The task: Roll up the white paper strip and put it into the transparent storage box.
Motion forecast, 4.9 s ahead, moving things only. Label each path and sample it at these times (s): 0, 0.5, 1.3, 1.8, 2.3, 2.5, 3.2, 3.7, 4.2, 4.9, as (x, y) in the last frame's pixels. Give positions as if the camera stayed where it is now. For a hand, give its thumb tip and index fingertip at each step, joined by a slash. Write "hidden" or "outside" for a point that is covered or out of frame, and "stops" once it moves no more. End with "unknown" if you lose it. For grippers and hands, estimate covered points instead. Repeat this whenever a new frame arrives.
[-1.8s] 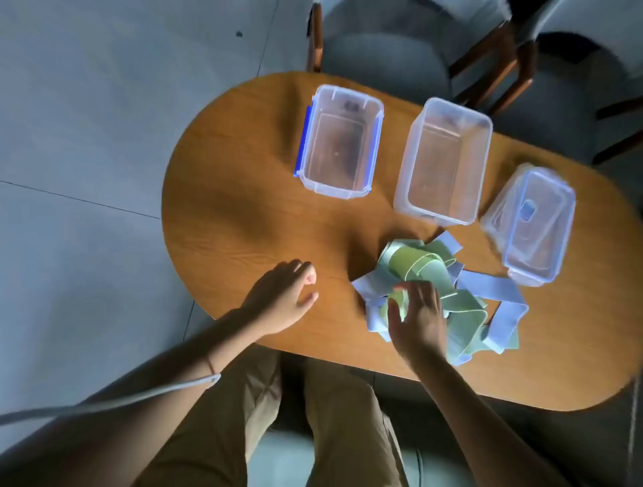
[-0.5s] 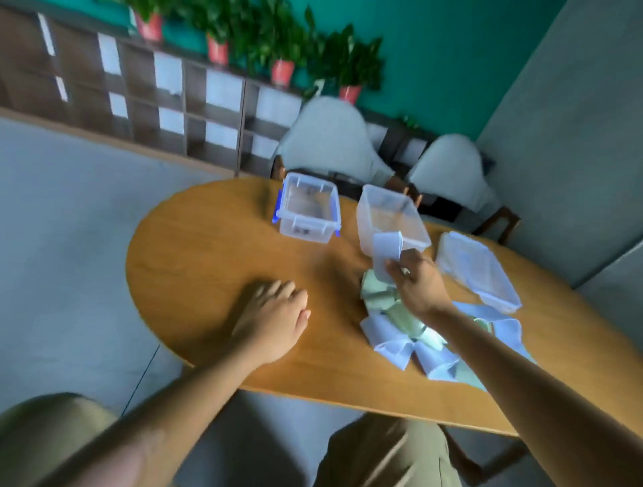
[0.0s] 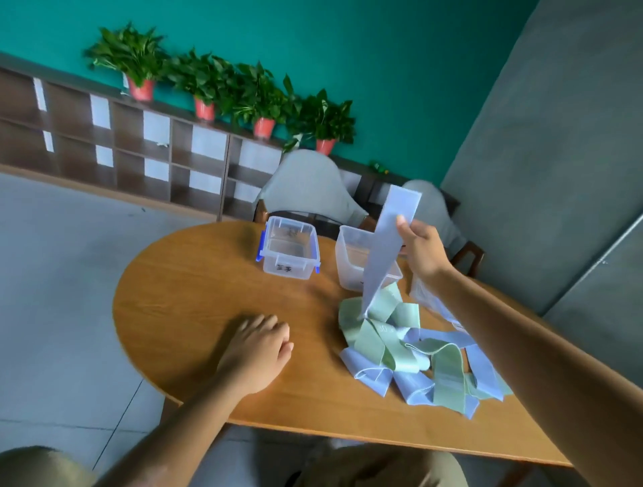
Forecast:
bluish-white paper strip: (386, 246) (325, 281) (229, 279) (220, 297) (214, 299) (211, 300) stops
left hand: (292, 342)/(281, 345) (288, 248)/(307, 270) (210, 223)/(212, 225) (216, 250)/(209, 247) (199, 307)/(202, 298) (198, 328)/(202, 322) (206, 357)/(203, 358) (212, 357)/(201, 357) (213, 347)/(200, 355) (211, 345)/(202, 330)
right hand: (397, 212)/(400, 246) (328, 238)/(336, 269) (232, 306)/(233, 307) (218, 327)/(230, 297) (220, 323)/(230, 303) (237, 331)/(242, 314) (230, 355)/(227, 353) (226, 352)/(225, 350) (228, 344)/(227, 350) (231, 339)/(234, 344)

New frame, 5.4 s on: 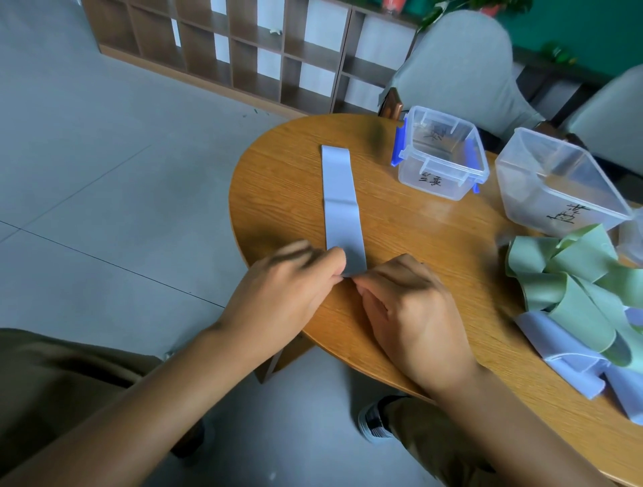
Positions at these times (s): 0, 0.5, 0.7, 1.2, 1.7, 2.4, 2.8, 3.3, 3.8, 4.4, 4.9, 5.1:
bluish-white paper strip: (342, 210) (343, 210) (343, 209) (344, 209) (343, 208) (340, 179) (344, 176) (334, 184) (335, 182) (340, 206) (337, 225) (336, 223)
left hand: (336, 268)/(323, 276) (337, 277)/(331, 276) (336, 277)/(330, 278) (341, 271)/(329, 277) (337, 258)/(326, 252) (330, 199)/(326, 195) (329, 167)/(326, 153) (312, 151)/(323, 143) (341, 211)/(339, 199) (323, 240)/(332, 233) (310, 259)/(324, 251) (308, 263)/(325, 252)
right hand: (373, 282)/(363, 289) (366, 282)/(364, 284) (374, 291)/(364, 285) (361, 276)/(364, 277) (356, 260)/(361, 245) (350, 215)/(349, 191) (343, 181)/(358, 164) (344, 146)/(358, 145) (342, 148)/(353, 149) (389, 187)/(368, 199) (394, 252)/(377, 256) (389, 250)/(376, 254)

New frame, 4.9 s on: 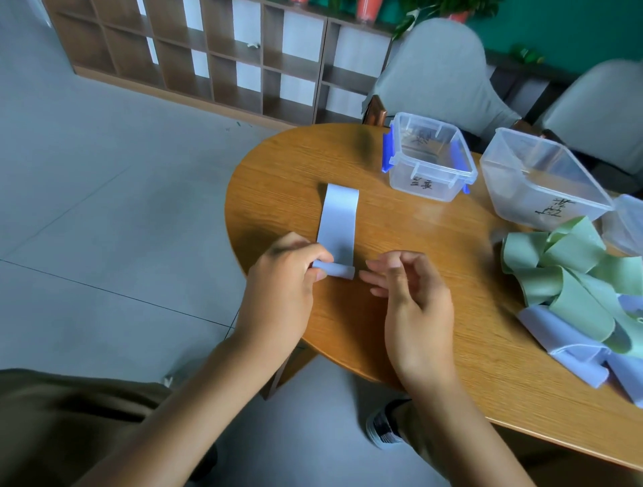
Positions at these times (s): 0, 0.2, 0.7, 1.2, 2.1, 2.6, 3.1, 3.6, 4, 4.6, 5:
bluish-white paper strip: (338, 236) (337, 234) (337, 235) (338, 237) (337, 228) (339, 222) (340, 217) (339, 212) (341, 208) (334, 235) (336, 238)
left hand: (313, 271)/(326, 262) (311, 276)/(327, 264) (318, 272)/(326, 256) (325, 275)/(324, 260) (314, 272)/(319, 252) (314, 276)/(325, 243) (319, 248)/(331, 223) (320, 249)/(309, 204) (322, 246)/(311, 212) (328, 259)/(326, 242) (321, 265)/(321, 258)
right hand: (397, 258)/(380, 264) (392, 257)/(379, 262) (372, 262)/(373, 254) (386, 284)/(366, 261) (364, 292)/(338, 262) (353, 276)/(349, 244) (350, 279)/(341, 251) (349, 257)/(337, 233) (349, 238)/(346, 222) (350, 261)/(345, 239) (365, 274)/(355, 248)

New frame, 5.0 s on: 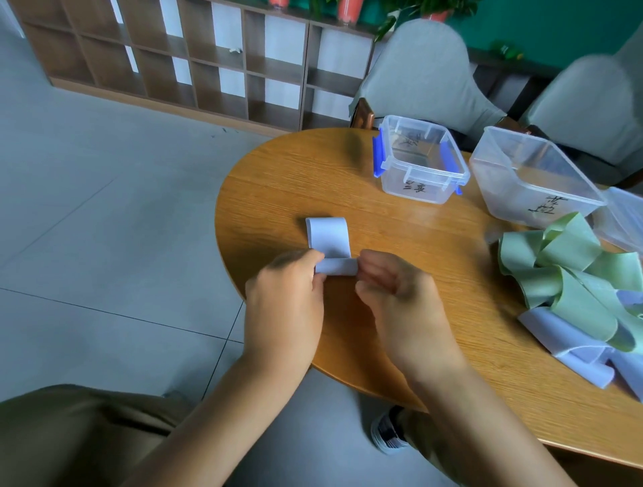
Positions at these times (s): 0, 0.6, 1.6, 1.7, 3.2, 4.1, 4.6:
bluish-white paper strip: (333, 250) (333, 252) (330, 245) (329, 242) (323, 227) (323, 212) (324, 206)
left hand: (318, 278)/(318, 272) (318, 295)/(313, 240) (305, 276)/(318, 233) (303, 277)/(322, 242) (288, 261)/(311, 243) (275, 244)/(290, 224) (289, 237)/(293, 218)
right hand: (364, 286)/(353, 261) (367, 307)/(356, 255) (359, 282)/(342, 253) (357, 279)/(342, 249) (340, 260)/(327, 232) (319, 225)/(315, 194) (327, 214)/(329, 190)

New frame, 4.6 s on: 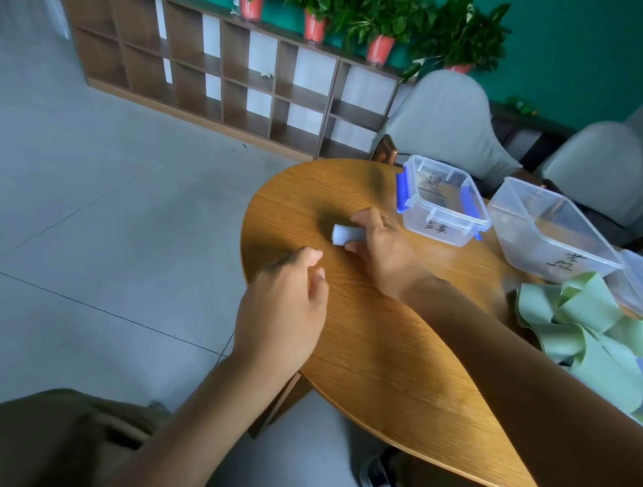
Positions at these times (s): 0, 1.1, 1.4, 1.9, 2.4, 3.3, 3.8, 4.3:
bluish-white paper strip: (349, 236) (384, 311) (374, 316) (381, 305) (419, 282) (490, 290) (581, 232) (561, 231)
left hand: (318, 264)/(322, 246) (397, 325)/(375, 317) (392, 330)/(371, 313) (389, 321)/(371, 312) (412, 298)/(402, 286) (461, 302)/(459, 280) (457, 313)/(444, 294) (453, 318)/(440, 305)
right hand: (351, 244)/(355, 221) (389, 308)/(387, 280) (403, 325)/(376, 288) (397, 314)/(389, 272) (434, 287)/(426, 253) (493, 276)/(489, 288) (587, 217)/(595, 224) (560, 223)/(569, 224)

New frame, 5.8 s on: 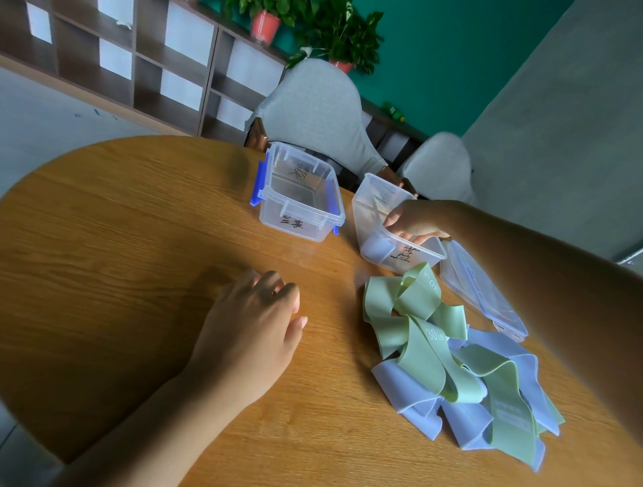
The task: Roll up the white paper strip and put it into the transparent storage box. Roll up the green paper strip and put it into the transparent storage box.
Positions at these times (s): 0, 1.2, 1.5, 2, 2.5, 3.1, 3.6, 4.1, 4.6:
green paper strip: (410, 292) (410, 292) (410, 292) (410, 292) (405, 291) (333, 300) (275, 270) (232, 281) (217, 303)
left hand: (300, 320)/(287, 319) (300, 322)/(287, 321) (300, 326)/(287, 323) (299, 323)/(288, 322) (302, 322)/(290, 322) (308, 293)/(307, 282) (215, 237)/(218, 236) (163, 193)/(160, 189) (165, 254)/(209, 210)
right hand: (387, 233)/(383, 230) (410, 221)/(407, 223) (437, 236)/(434, 239) (421, 294)/(425, 288) (426, 265)/(423, 266) (319, 280)/(315, 269) (274, 288)/(275, 264) (225, 325)/(234, 287) (237, 322)/(243, 278)

